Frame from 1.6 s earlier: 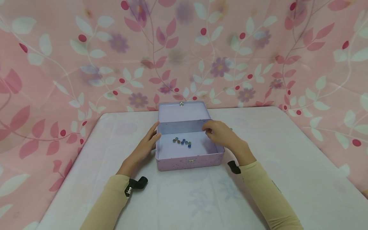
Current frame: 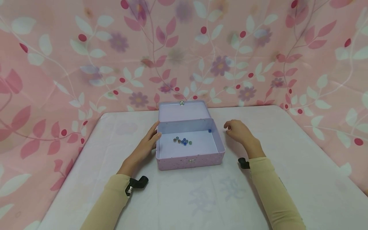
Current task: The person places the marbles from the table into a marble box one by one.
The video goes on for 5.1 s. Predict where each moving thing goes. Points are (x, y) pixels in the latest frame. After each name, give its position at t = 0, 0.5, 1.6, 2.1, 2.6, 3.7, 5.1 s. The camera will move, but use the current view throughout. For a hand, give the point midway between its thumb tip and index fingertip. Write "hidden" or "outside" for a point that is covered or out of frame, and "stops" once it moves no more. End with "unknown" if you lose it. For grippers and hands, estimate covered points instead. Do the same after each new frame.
blue glass marble: hidden (228, 131) (228, 128) (224, 124) (220, 124) (206, 136) (193, 147)
right hand: (226, 129) (227, 132) (226, 129) (222, 126) (216, 126) (202, 138) (201, 138)

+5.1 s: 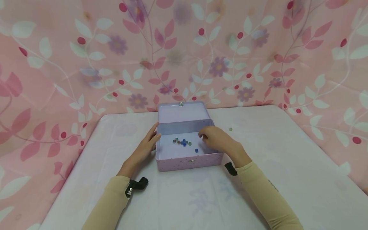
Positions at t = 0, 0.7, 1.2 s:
right hand: (200, 139) (207, 131) (216, 124)

